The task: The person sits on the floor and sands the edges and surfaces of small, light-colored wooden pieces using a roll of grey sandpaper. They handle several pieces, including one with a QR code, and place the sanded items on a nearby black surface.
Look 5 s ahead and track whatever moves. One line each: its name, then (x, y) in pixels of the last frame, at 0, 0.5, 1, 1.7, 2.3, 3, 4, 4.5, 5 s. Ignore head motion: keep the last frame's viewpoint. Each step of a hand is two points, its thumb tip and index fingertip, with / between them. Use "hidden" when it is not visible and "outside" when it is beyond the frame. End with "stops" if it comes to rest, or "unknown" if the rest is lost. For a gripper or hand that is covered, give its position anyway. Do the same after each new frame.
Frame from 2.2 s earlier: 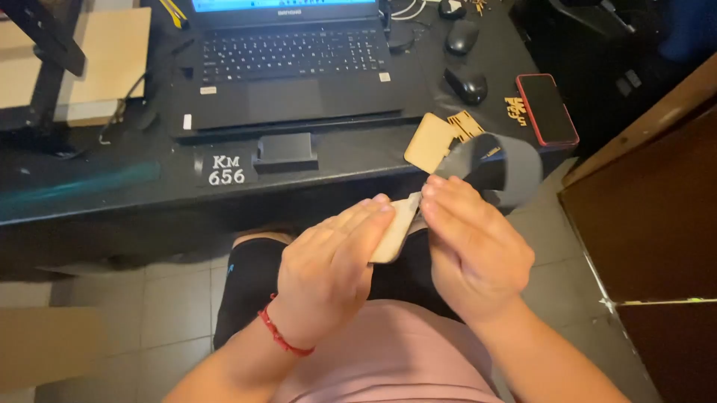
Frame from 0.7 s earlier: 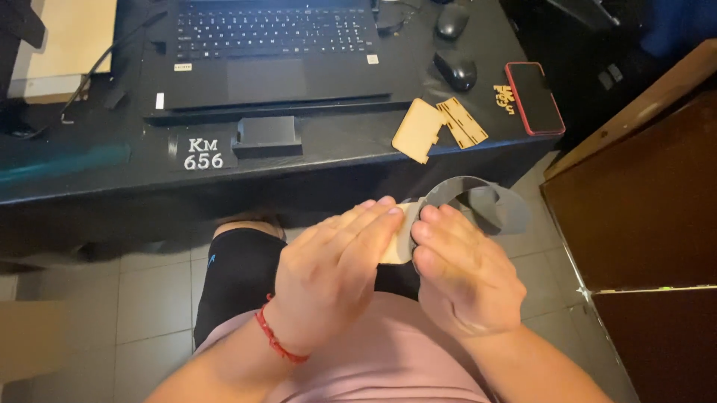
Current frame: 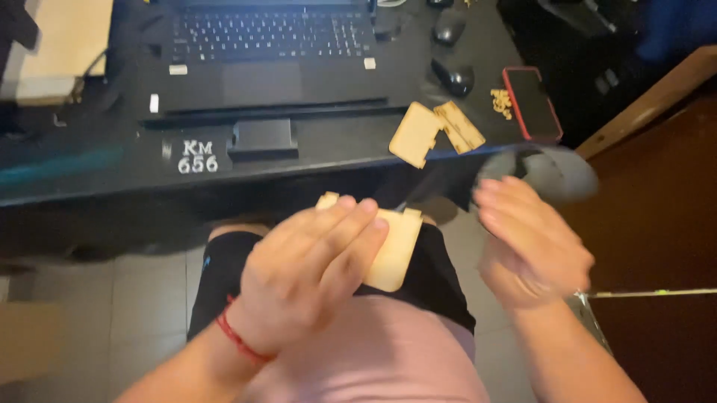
wooden plaque with QR code: (370, 241) (372, 263) (369, 284) (360, 276) (359, 245) (358, 248) (363, 253) (363, 248) (364, 258)
curled grey sandpaper strip: (536, 174) (527, 238) (425, 211) (463, 182) (412, 232) (408, 231) (425, 207) (414, 213) (428, 206)
left hand: (359, 250)/(382, 230) (385, 278)/(394, 260) (369, 284)/(388, 290) (353, 278)/(369, 267) (364, 249)/(365, 222) (360, 249)/(358, 233) (363, 254)/(368, 229) (362, 250)/(361, 229) (366, 259)/(363, 241)
right hand: (493, 236)/(483, 215) (457, 298)/(452, 292) (428, 264)/(409, 275) (453, 249)/(454, 249) (410, 247)/(409, 240) (402, 249)/(396, 239) (426, 242)/(403, 241) (411, 238)/(404, 235) (436, 226)/(431, 225)

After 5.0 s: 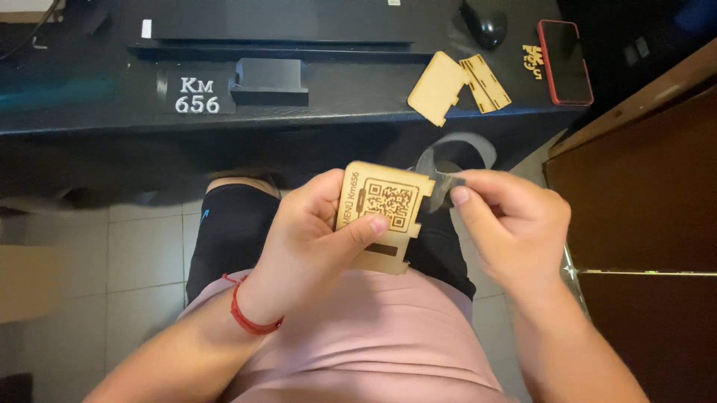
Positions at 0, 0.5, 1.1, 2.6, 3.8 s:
wooden plaque with QR code: (382, 217) (388, 218) (383, 218) (379, 209) (370, 239)
curled grey sandpaper strip: (454, 166) (455, 166) (455, 162) (416, 257) (505, 85)
left hand: (385, 219)/(381, 199) (390, 220)/(389, 198) (388, 218)/(390, 193) (353, 203)/(334, 138) (368, 223)/(387, 188)
right hand: (460, 188)/(454, 187) (458, 189)/(461, 175) (443, 183)/(444, 187) (423, 253)/(418, 247) (486, 153)/(473, 158)

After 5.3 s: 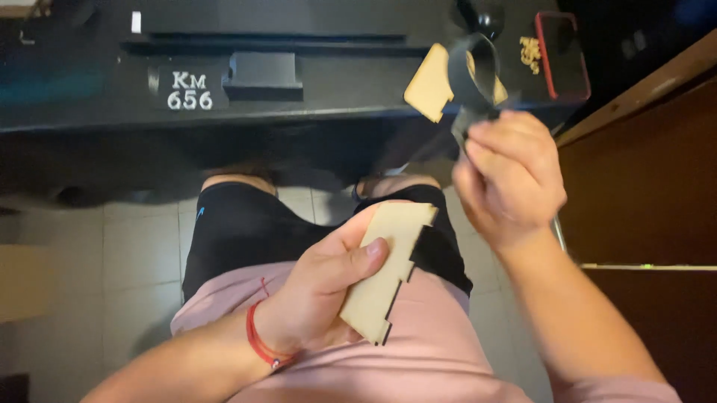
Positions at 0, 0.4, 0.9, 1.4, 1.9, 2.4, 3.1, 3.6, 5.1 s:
wooden plaque with QR code: (388, 270) (387, 251) (390, 251) (389, 244) (390, 240) (389, 227) (394, 211) (389, 226) (390, 231)
curled grey sandpaper strip: (474, 84) (462, 150) (496, 158) (450, 141) (444, 177) (442, 151) (427, 207) (429, 175) (502, 179)
left hand: (383, 243)/(414, 208) (387, 229)/(411, 197) (393, 243)/(393, 199) (397, 250)/(385, 203) (395, 250)/(393, 220) (389, 235)/(397, 218) (370, 233)/(380, 229) (378, 232)/(386, 220) (395, 240)/(418, 226)
right hand: (470, 152)/(467, 160) (438, 204)/(438, 209) (486, 206)/(496, 203) (482, 222)/(484, 228) (459, 219)/(462, 230) (423, 217)/(421, 219) (404, 231)/(418, 253) (418, 218)/(415, 224) (426, 219)/(409, 210)

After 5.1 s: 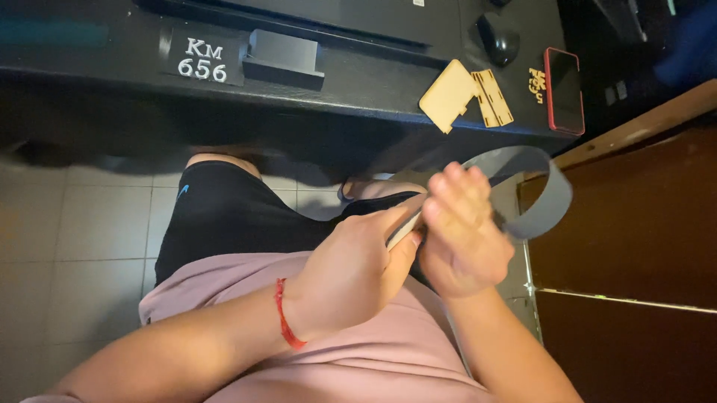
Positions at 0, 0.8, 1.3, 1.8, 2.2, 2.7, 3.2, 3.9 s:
wooden plaque with QR code: (406, 227) (405, 221) (401, 220) (399, 224) (408, 218) (399, 225) (407, 221) (393, 208)
curled grey sandpaper strip: (524, 190) (496, 174) (465, 174) (469, 179) (505, 180) (493, 192) (517, 186) (522, 172)
left hand: (411, 237)/(434, 226) (407, 229)/(429, 187) (403, 227)/(425, 208) (412, 233)/(424, 227) (410, 238)/(417, 221) (411, 249)/(424, 241) (406, 250)/(413, 262) (392, 231)/(410, 210)
right hand: (441, 221)/(426, 209) (431, 212)/(415, 205) (440, 215)/(419, 196) (416, 242)/(401, 223) (449, 209)/(432, 204) (436, 252)/(409, 236) (433, 241)/(422, 233) (436, 218)/(420, 208)

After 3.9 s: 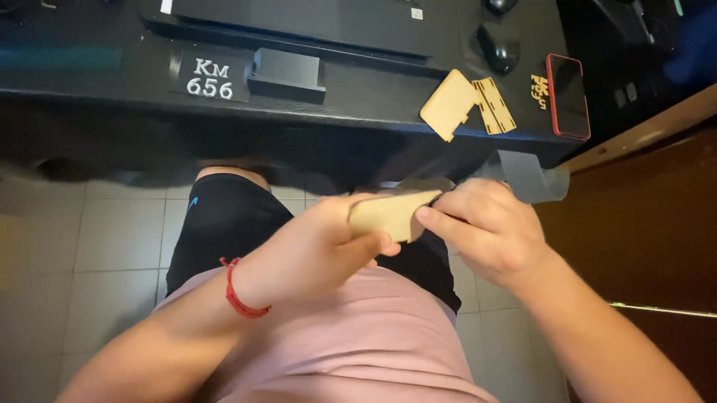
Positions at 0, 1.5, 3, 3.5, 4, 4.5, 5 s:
wooden plaque with QR code: (392, 217) (404, 192) (402, 180) (398, 183) (413, 199) (366, 206) (391, 244)
curled grey sandpaper strip: (519, 179) (473, 189) (485, 166) (492, 159) (451, 185) (446, 223) (443, 166)
left hand: (392, 240)/(410, 218) (376, 174)/(416, 147) (376, 160)/(409, 164) (362, 153)/(395, 167) (385, 211)/(400, 176) (382, 203)/(391, 185) (409, 233)/(419, 212)
right hand: (434, 226)/(419, 217) (431, 227)/(428, 220) (418, 226)/(428, 216) (497, 195)/(496, 194) (465, 217)/(461, 219) (519, 226)/(517, 218) (459, 212)/(465, 214)

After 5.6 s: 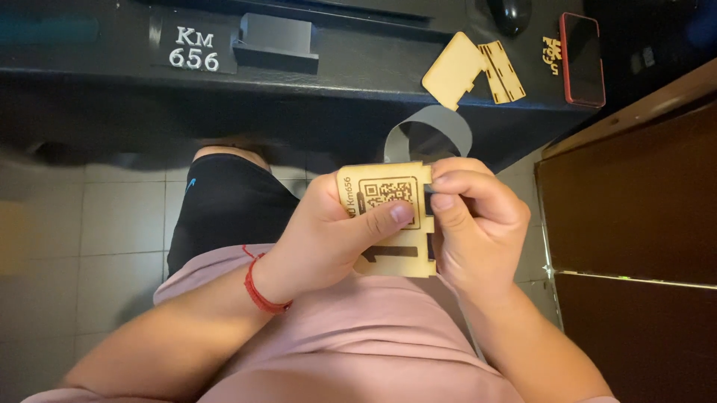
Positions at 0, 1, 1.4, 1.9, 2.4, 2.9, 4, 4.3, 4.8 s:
wooden plaque with QR code: (387, 219) (391, 227) (381, 210) (383, 216) (386, 217) (386, 222) (417, 209) (420, 212) (397, 156)
curled grey sandpaper strip: (428, 137) (406, 164) (433, 191) (440, 192) (438, 184) (421, 174) (433, 172) (479, 167) (534, 184)
left hand: (410, 212)/(424, 194) (413, 216)/(425, 195) (401, 197)/(413, 185) (402, 201)/(414, 191) (405, 205)/(415, 194) (409, 219)/(410, 209) (414, 225)/(442, 201) (414, 227)/(422, 226) (390, 160)/(391, 153)
right hand: (438, 194)/(437, 191) (443, 216)/(442, 222) (444, 242)/(442, 243) (436, 243)/(433, 252) (435, 241)/(437, 241) (438, 241)/(429, 249) (470, 199)/(488, 194) (470, 192)/(486, 190) (482, 221)/(485, 223)

